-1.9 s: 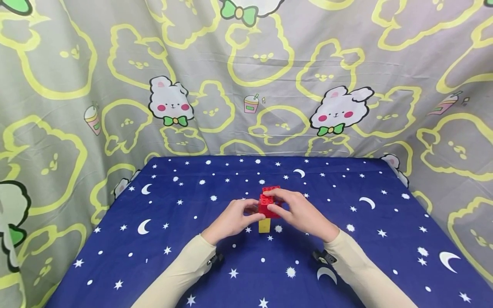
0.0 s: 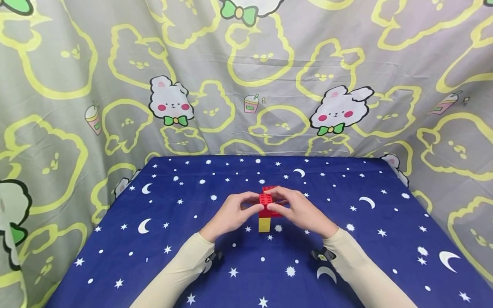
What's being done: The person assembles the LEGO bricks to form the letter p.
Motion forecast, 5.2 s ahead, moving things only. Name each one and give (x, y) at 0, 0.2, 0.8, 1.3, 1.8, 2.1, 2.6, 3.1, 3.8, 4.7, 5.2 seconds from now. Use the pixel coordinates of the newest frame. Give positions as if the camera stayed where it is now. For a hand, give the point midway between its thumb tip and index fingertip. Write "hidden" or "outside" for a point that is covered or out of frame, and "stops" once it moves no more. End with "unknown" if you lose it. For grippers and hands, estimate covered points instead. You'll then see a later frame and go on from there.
yellow square LEGO brick: hidden hidden hidden hidden (269, 196) (269, 196) (270, 196) (269, 195) (272, 197) (280, 193) (284, 192)
right hand: (265, 204) (265, 204) (264, 204) (264, 205) (269, 195) (274, 191) (271, 191) (271, 197) (271, 199) (281, 193) (284, 191)

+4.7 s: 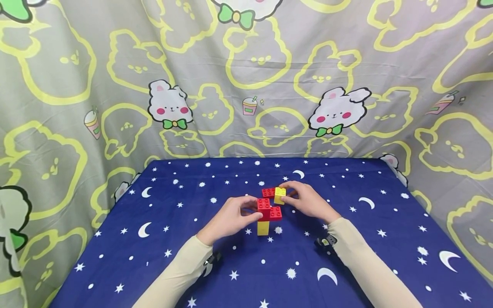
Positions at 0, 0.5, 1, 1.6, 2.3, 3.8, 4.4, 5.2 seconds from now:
yellow square LEGO brick: (280, 195) (283, 194) (284, 199) (283, 204) stops
right hand: (280, 195) (284, 193) (283, 199) (283, 205) (282, 208) (281, 207) (281, 202) (281, 190)

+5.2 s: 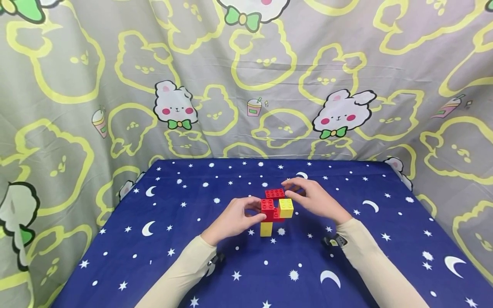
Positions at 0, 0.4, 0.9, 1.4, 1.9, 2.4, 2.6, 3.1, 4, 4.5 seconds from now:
long red LEGO brick: (274, 193) (274, 193) (274, 193) (273, 194) (275, 194) (277, 194) (278, 193) (282, 189) (283, 185) (282, 185)

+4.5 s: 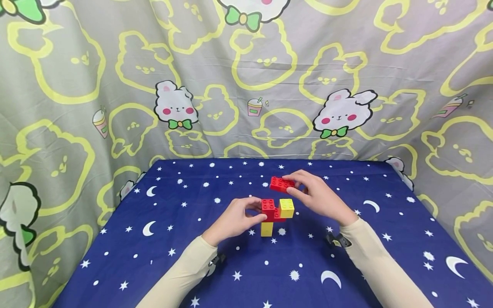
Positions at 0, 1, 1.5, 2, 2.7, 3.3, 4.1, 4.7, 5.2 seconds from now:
long red LEGO brick: (282, 185) (277, 197) stops
right hand: (285, 187) (280, 202) (278, 204) (278, 204) (278, 206) (279, 206) (289, 208) stops

